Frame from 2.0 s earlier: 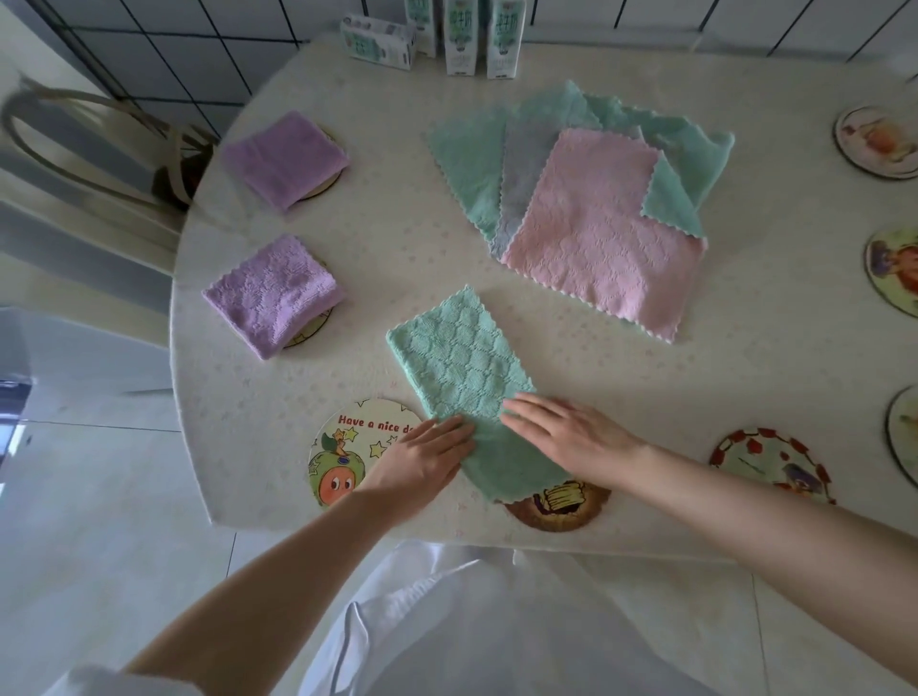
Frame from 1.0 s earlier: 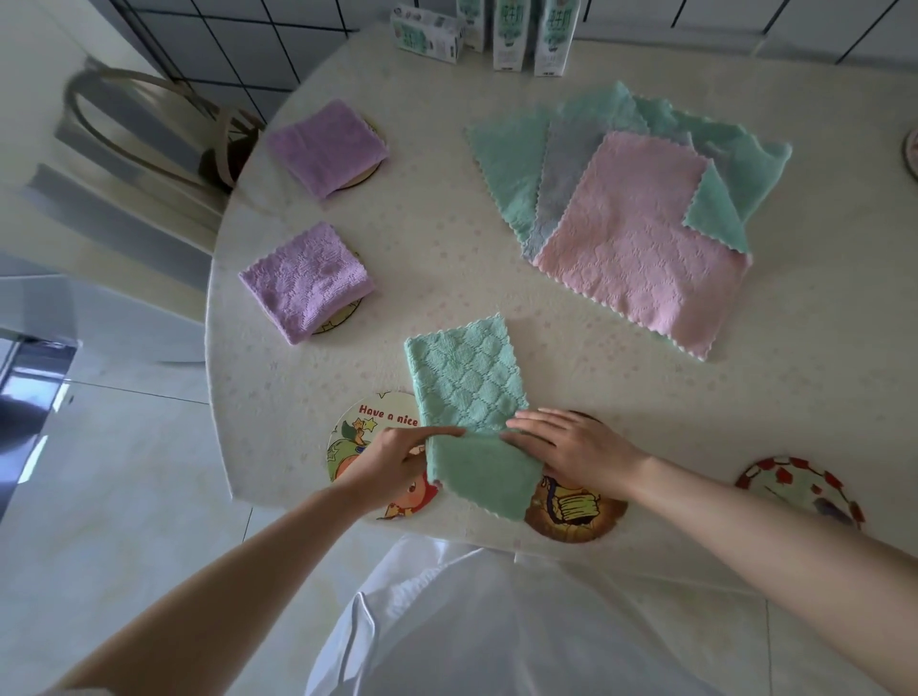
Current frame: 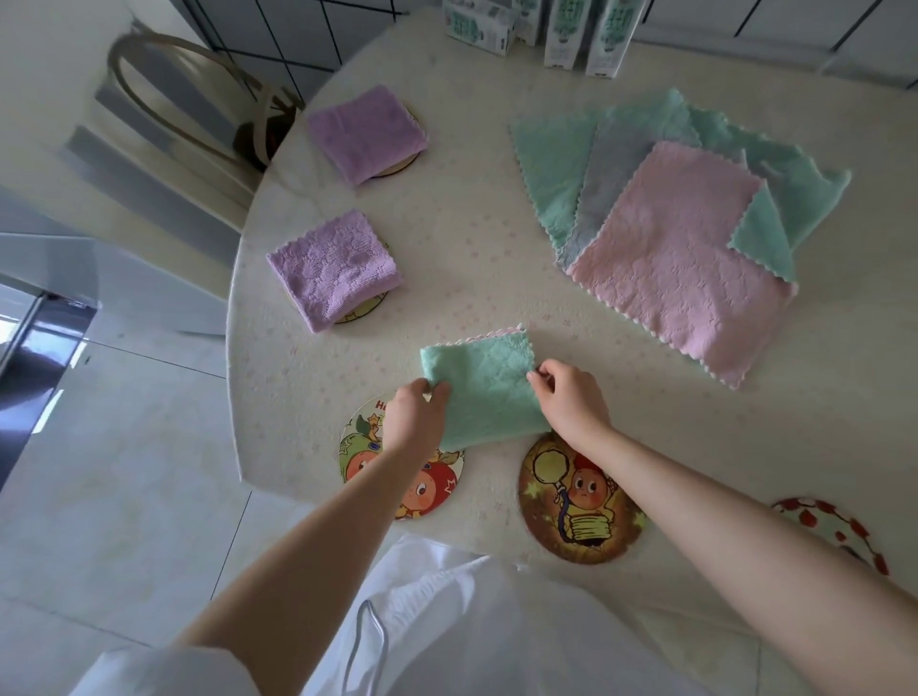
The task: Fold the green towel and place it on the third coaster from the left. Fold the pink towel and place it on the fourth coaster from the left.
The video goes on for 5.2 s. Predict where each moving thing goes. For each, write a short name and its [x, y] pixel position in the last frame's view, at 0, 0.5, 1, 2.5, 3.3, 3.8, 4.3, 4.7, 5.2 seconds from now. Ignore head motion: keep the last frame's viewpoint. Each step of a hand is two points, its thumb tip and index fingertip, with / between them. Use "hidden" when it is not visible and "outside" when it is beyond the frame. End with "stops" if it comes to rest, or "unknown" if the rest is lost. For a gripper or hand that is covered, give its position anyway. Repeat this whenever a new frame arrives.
green towel with pink backing: [485, 389] [484, 387] [482, 387] [396, 454] [387, 445] stops
pink towel with green backing: [686, 258] [686, 258] [686, 258] [686, 258] [686, 258] [686, 258] [691, 247] [701, 230] [707, 210]
left hand: [444, 382]/[438, 391] [461, 420]/[456, 370] [447, 392]/[415, 346] [335, 443]/[330, 441] [454, 407]/[465, 387] [654, 378]/[677, 332] [663, 372]/[691, 327] [677, 332]/[694, 302] [654, 235]/[661, 215]
right hand: [533, 374]/[540, 392] [518, 357]/[532, 357] [533, 358]/[549, 365] [438, 442]/[449, 422] [594, 423]/[592, 404] [747, 406]/[747, 385] [741, 357]/[736, 364] [765, 317]/[752, 316] [820, 248]/[805, 236]

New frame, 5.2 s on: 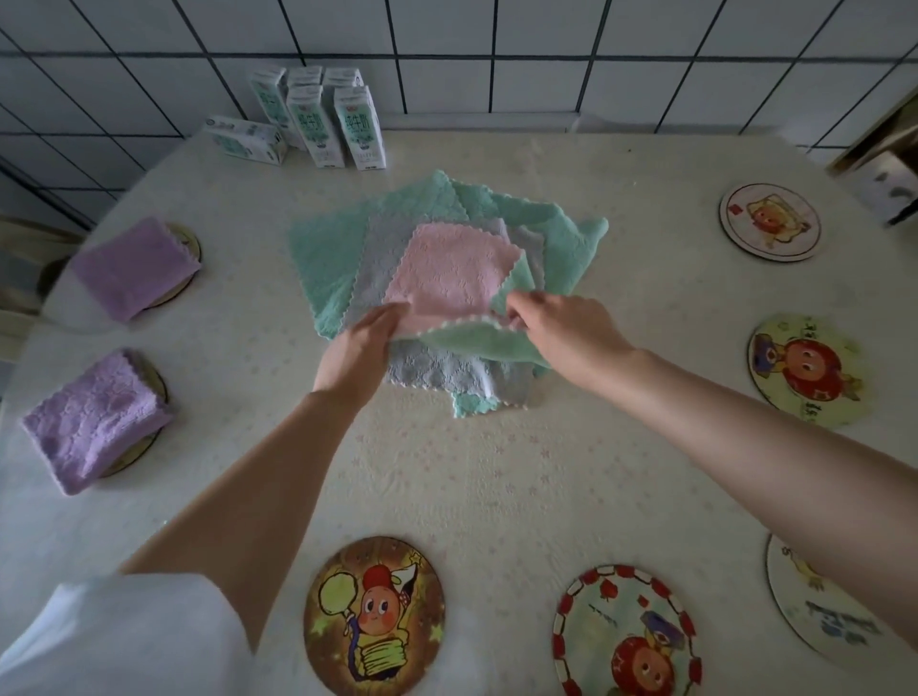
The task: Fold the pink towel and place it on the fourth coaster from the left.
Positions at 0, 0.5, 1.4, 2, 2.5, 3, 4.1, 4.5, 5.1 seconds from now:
pink towel with green backing: [456, 291] [466, 223] [457, 560] [460, 547] [467, 511] [466, 504] [465, 510] [464, 513] [477, 545]
left hand: [398, 331]/[404, 308] [327, 191]/[352, 155] [343, 682]/[376, 654] [354, 547]/[344, 532] [368, 455]/[365, 452] [365, 448]/[360, 454] [410, 612]/[398, 548] [390, 607]/[361, 541] [474, 637]/[479, 578]
right hand: [537, 322]/[519, 313] [613, 207]/[584, 174] outside/[554, 654] [587, 587]/[584, 589] [569, 498]/[576, 513] [567, 480]/[575, 492] [599, 622]/[545, 572] [582, 601]/[551, 584] [514, 653]/[501, 654]

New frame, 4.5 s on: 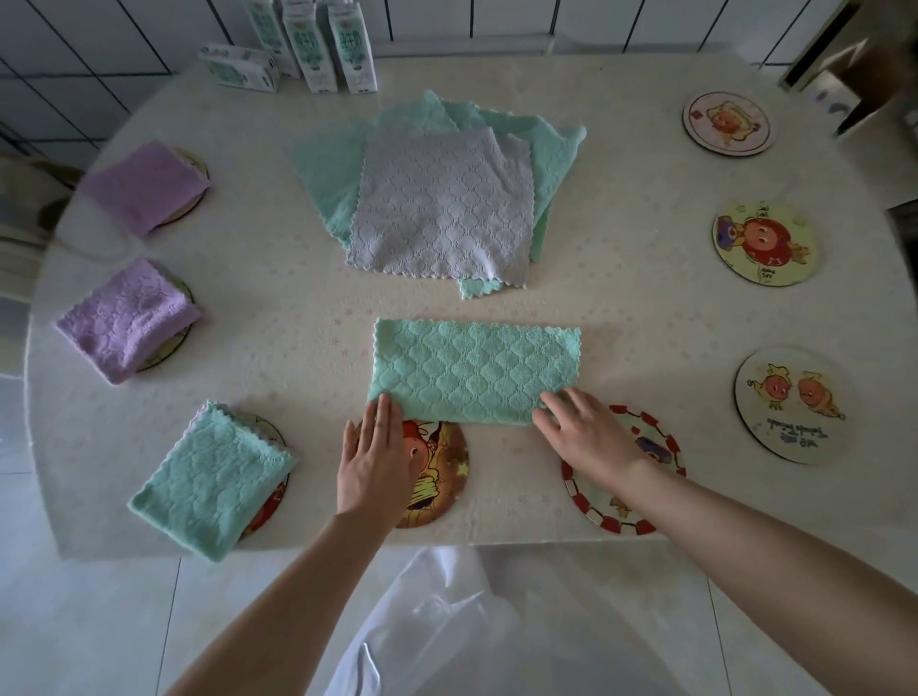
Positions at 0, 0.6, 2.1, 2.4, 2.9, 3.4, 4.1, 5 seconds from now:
pink towel with green backing: [476, 372] [492, 383] [500, 389] [498, 387] [499, 389] [496, 388] [473, 417] [415, 464]
left hand: [421, 443]/[388, 401] [494, 461]/[495, 415] [468, 377]/[462, 372] [464, 374]/[440, 358] [485, 406]/[458, 346] [471, 377]/[454, 329] [423, 404]/[426, 394] [340, 468]/[342, 453]
right hand: [583, 432]/[556, 420] [532, 447]/[520, 456] [544, 371]/[550, 370] [538, 360]/[547, 372] [542, 364]/[557, 371] [525, 399]/[547, 390] [517, 404]/[521, 392] [462, 445]/[464, 427]

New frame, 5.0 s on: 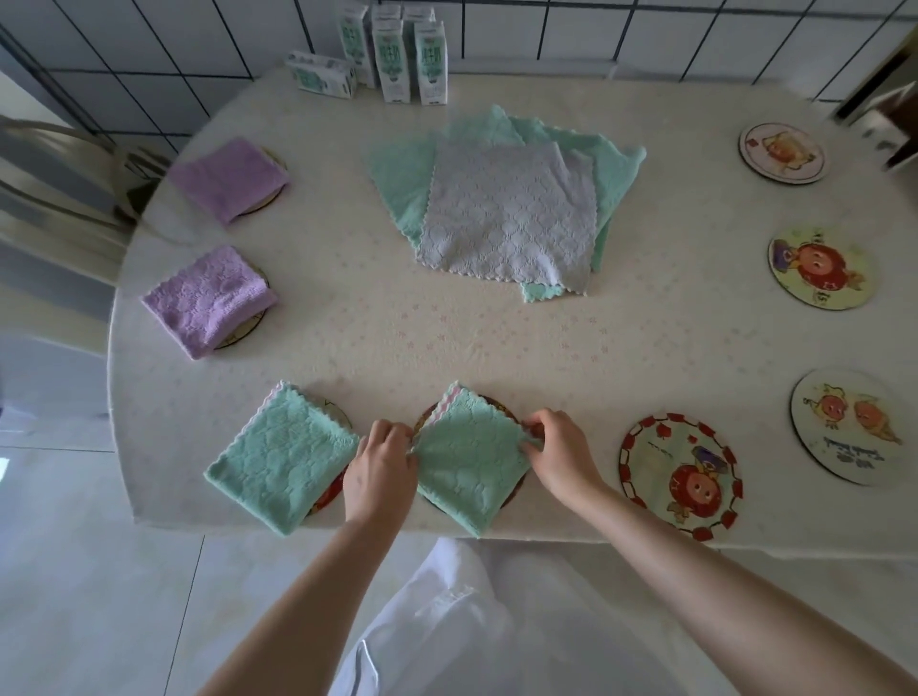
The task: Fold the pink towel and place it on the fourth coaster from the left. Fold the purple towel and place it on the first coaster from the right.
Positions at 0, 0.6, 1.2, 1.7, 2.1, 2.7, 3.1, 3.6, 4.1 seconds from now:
pink towel with green backing: [469, 458] [440, 450] stops
purple and gray towel: [509, 215] [509, 215] [509, 200] [511, 169] [550, 105] [650, 338] [665, 420] [664, 404] [640, 387]
left hand: [407, 452]/[410, 439] [471, 299]/[481, 280] [528, 281]/[523, 251] [455, 191]/[462, 195] [480, 81]/[494, 72] [562, 392]/[577, 384] [581, 512]/[593, 503] [583, 422]/[576, 437] [551, 363]/[554, 369]
right hand: [524, 439]/[526, 423] [573, 302]/[563, 295] [571, 280]/[564, 267] [572, 173]/[571, 171] [656, 74]/[643, 72] [759, 385]/[751, 381] [773, 498]/[760, 491] [765, 397]/[775, 406] [735, 346]/[738, 363]

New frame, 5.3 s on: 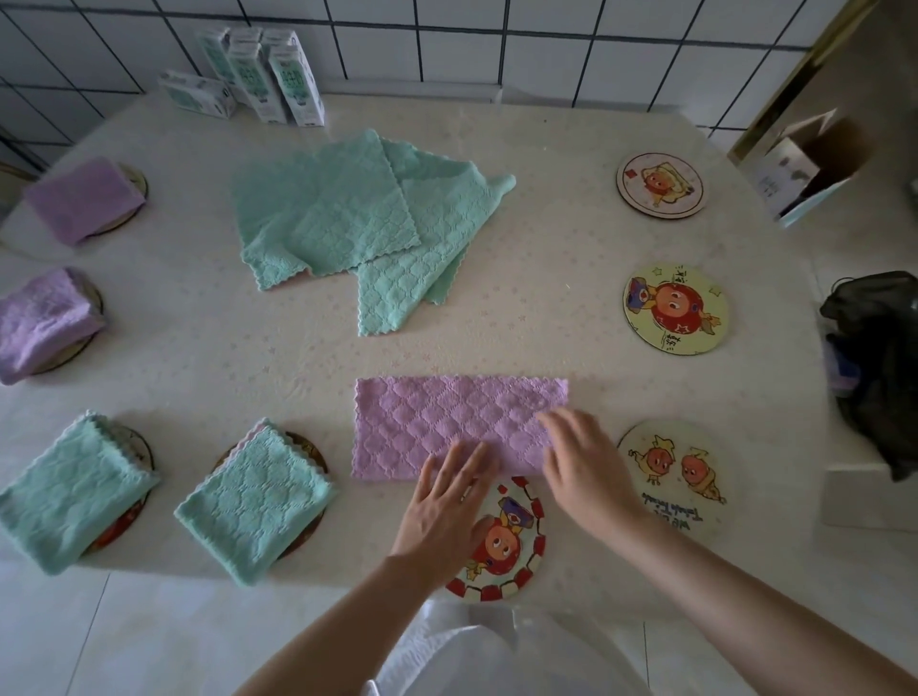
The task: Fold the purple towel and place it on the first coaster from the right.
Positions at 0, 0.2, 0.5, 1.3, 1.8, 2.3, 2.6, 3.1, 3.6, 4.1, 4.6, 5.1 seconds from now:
purple and gray towel: [459, 426] [460, 427] [462, 427] [463, 425] [459, 423] [459, 469] [451, 465] [437, 426] stops
left hand: [491, 516]/[491, 453] [476, 521]/[475, 457] [421, 517]/[411, 464] [410, 507]/[381, 458] [495, 501]/[480, 441] [444, 541]/[465, 501] [434, 519]/[441, 494] [401, 425]/[408, 450] [397, 417]/[389, 415] [394, 428]/[388, 391] [430, 465]/[405, 402] [392, 410]/[387, 371]
right hand: [550, 449]/[542, 414] [558, 500]/[515, 459] [571, 494]/[533, 460] [564, 492]/[535, 464] [517, 492]/[503, 485] [543, 492]/[500, 478] [529, 498]/[491, 481] [471, 409]/[497, 422] [462, 380]/[465, 372] [458, 370]/[472, 359] [486, 442]/[492, 407] [468, 425]/[495, 421]

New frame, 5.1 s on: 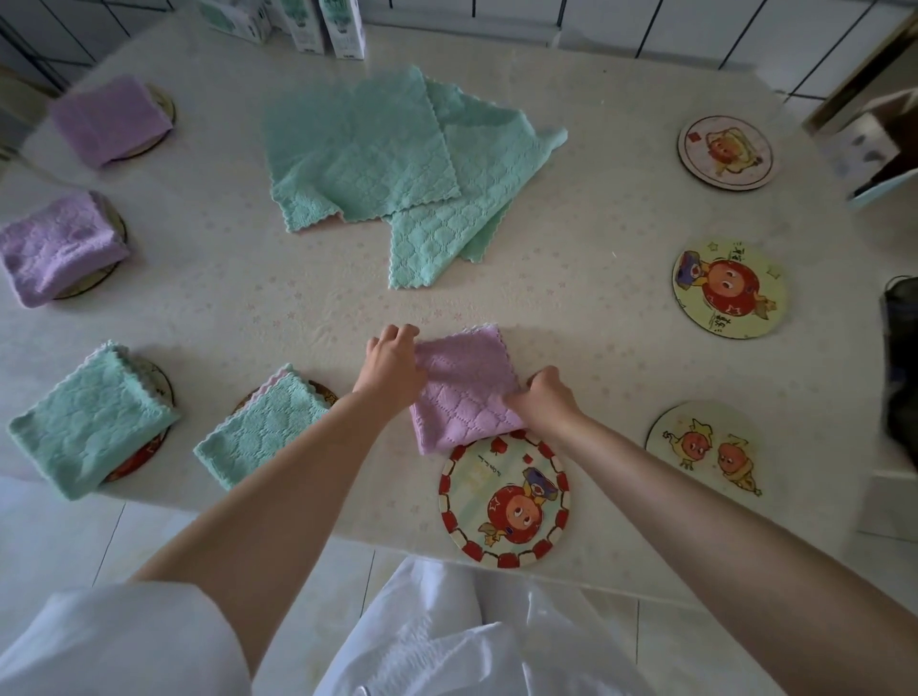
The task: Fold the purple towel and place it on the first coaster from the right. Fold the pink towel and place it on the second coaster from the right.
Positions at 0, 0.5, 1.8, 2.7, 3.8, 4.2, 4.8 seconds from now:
purple and gray towel: [465, 387] [490, 409] [506, 490] stops
green towel with pink backing: [359, 148] [359, 148] [359, 148] [352, 130] outside [591, 141] [671, 375]
left hand: [419, 368]/[416, 327] [450, 383]/[448, 383] [423, 424]/[428, 408] [337, 203]/[350, 156] outside [455, 204]/[477, 160] [562, 463]/[587, 432]
right hand: [497, 390]/[526, 389] [523, 399]/[532, 407] [585, 425]/[570, 414] [462, 206]/[433, 167] outside [708, 138]/[688, 111] [775, 459]/[750, 431]

